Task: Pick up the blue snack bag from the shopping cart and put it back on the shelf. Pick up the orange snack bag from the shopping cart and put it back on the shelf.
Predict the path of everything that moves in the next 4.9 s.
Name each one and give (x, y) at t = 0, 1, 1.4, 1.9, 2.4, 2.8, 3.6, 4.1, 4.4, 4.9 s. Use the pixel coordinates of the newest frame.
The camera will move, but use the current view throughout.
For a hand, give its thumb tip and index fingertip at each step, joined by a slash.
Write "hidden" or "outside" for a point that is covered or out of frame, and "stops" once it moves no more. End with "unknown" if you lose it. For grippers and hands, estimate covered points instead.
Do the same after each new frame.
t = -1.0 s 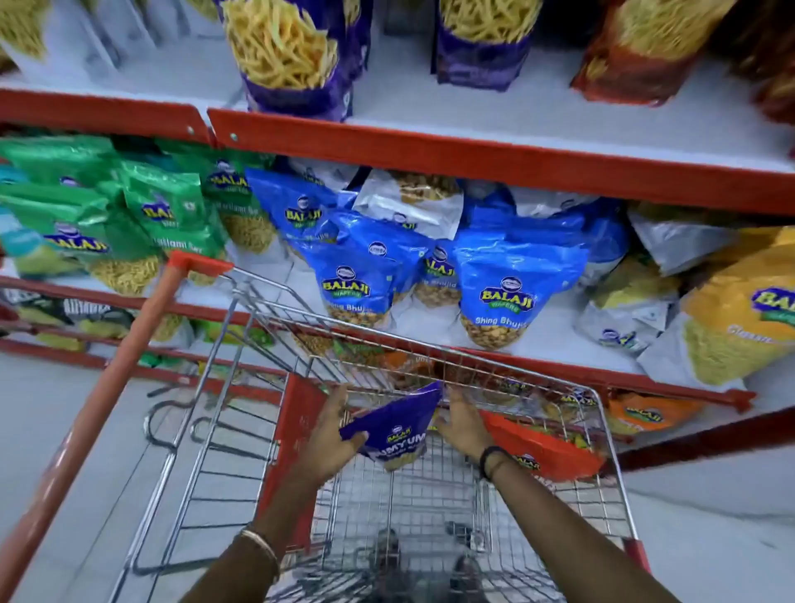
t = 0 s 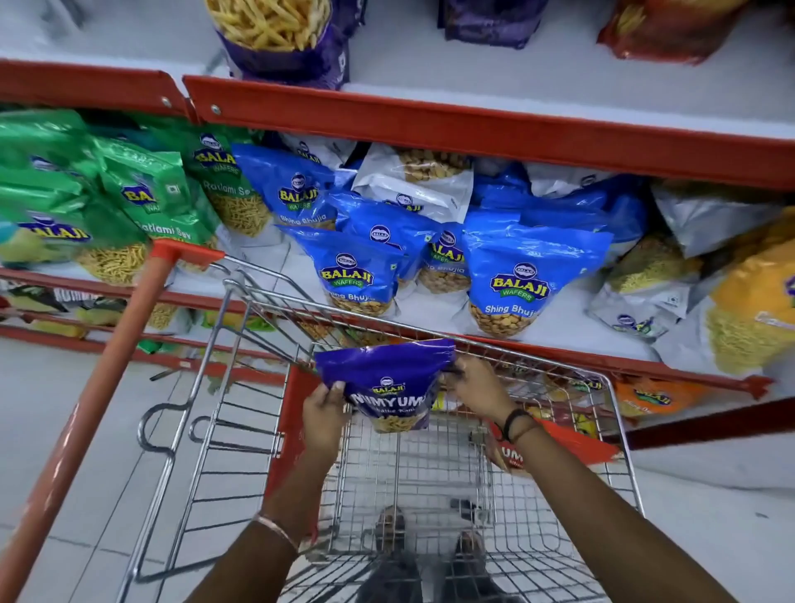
blue-purple Numyums snack bag: (389, 387) outside outside outside outside outside outside stops
orange Numyums snack bag: (553, 448) hidden hidden hidden hidden hidden (557, 456) (544, 448) (548, 447) (715, 365)
left hand: (343, 385)/(350, 388) outside outside outside outside outside (467, 397)/(462, 378) (491, 446)/(487, 422) (501, 422)/(500, 409) (599, 285)/(596, 278)
right hand: (441, 376)/(431, 367) outside outside outside outside outside (564, 475)/(564, 486) (571, 475)/(570, 464) (575, 463)/(576, 462) (760, 359)/(791, 346)

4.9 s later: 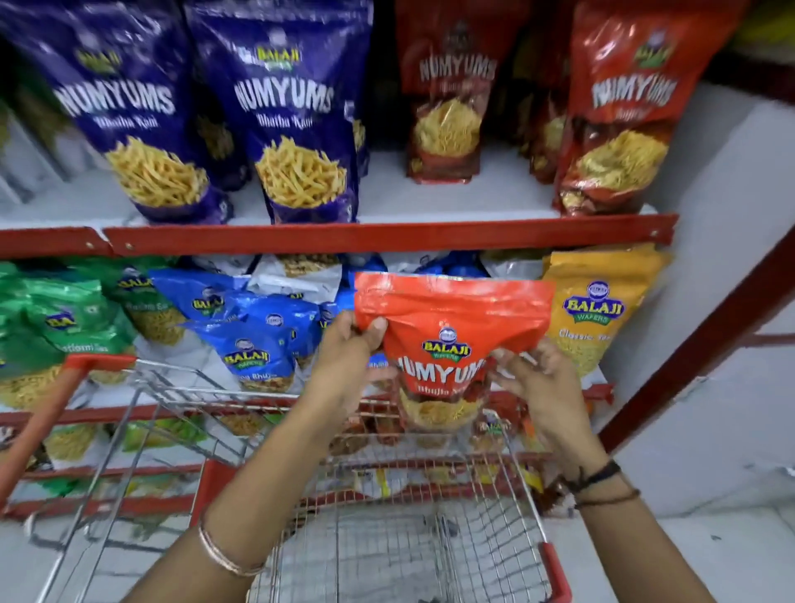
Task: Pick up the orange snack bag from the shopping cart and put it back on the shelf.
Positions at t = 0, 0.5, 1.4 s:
orange Numyums snack bag: (447, 352) (488, 76) (463, 106)
left hand: (382, 318)/(387, 316) (402, 23)/(396, 25) (410, 94)/(403, 109)
right hand: (495, 349)/(499, 334) (548, 60)/(560, 43) (524, 94)/(511, 120)

